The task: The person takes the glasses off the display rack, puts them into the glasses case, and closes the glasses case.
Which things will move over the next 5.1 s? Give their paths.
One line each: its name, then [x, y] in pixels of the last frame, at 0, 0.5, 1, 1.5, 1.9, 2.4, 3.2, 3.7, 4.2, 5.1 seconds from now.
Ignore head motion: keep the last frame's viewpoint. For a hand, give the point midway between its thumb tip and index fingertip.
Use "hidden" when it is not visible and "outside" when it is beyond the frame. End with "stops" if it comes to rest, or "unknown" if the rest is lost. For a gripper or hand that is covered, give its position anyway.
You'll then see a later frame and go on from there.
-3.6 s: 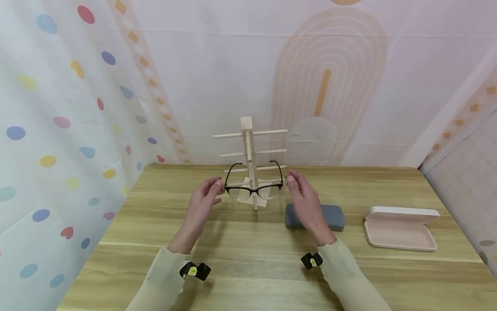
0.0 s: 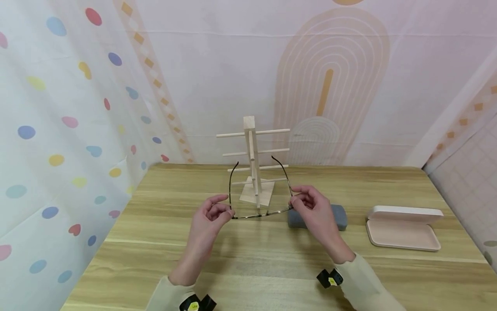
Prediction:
black-framed glasses: [262, 215] [267, 223] [271, 227] [275, 229] [279, 229] [288, 229] [298, 227] [301, 227] stops
left hand: [221, 204] [224, 212] [226, 217] [229, 219] [234, 218] [243, 216] [255, 213] stops
right hand: [280, 194] [284, 200] [288, 205] [292, 210] [297, 212] [308, 214] [321, 213] [322, 215] [321, 219] [321, 223]

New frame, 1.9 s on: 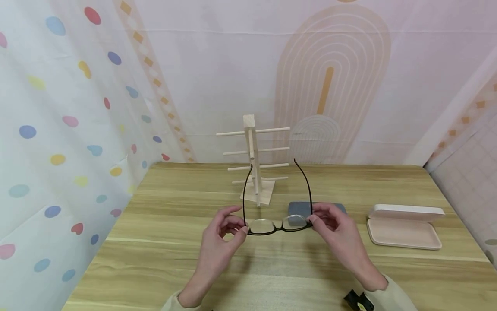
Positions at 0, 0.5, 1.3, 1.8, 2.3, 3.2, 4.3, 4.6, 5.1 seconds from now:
black-framed glasses: [279, 228] [288, 227] [298, 225] [302, 226] stops
left hand: [234, 217] [243, 215] [255, 211] [259, 211] stops
right hand: [297, 211] [308, 213] [322, 212] [322, 214] [321, 218] stops

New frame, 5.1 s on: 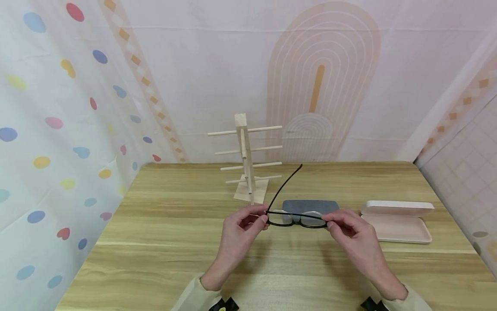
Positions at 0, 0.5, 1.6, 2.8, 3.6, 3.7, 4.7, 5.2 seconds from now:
black-framed glasses: [297, 221] [297, 221] [298, 221] [302, 224] [318, 227] [320, 227] [340, 228] [349, 229]
left hand: [256, 213] [257, 215] [259, 218] [263, 224] [277, 226] [278, 225] [294, 223] [303, 221]
right hand: [313, 220] [314, 219] [316, 218] [318, 219] [338, 223] [341, 223] [360, 219] [370, 220]

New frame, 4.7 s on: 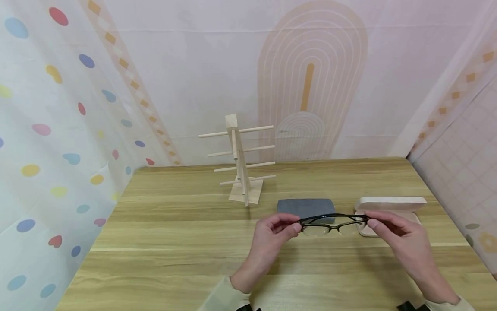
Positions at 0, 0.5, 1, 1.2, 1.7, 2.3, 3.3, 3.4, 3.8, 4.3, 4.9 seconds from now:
black-framed glasses: [334, 225] [343, 226] [352, 226] [356, 225] [363, 222] [373, 220] [383, 217] [384, 217] [391, 217] stops
left hand: [289, 222] [297, 220] [305, 219] [308, 217] [316, 216] [324, 212] [339, 216] [340, 216] [348, 216] [351, 219] [352, 222]
right hand: [354, 216] [364, 216] [372, 217] [375, 216] [381, 215] [391, 213] [399, 210] [400, 210] [406, 209] [408, 210] [405, 212]

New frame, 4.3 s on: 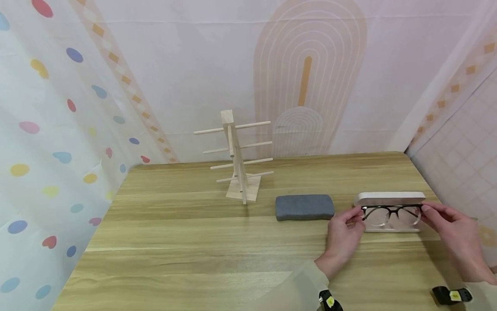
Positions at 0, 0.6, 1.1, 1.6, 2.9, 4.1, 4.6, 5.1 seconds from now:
left hand: [350, 215] [351, 218] [350, 218] [349, 216] [348, 193] [353, 195] [356, 199] [356, 205]
right hand: [407, 205] [404, 208] [400, 210] [403, 208] [406, 192] [400, 193] [397, 198] [401, 203]

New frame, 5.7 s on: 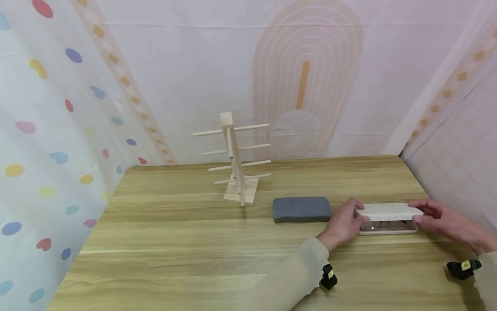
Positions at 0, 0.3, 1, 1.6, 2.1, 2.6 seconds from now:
left hand: [354, 212] [353, 214] [352, 219] [350, 221] [356, 213] [343, 215]

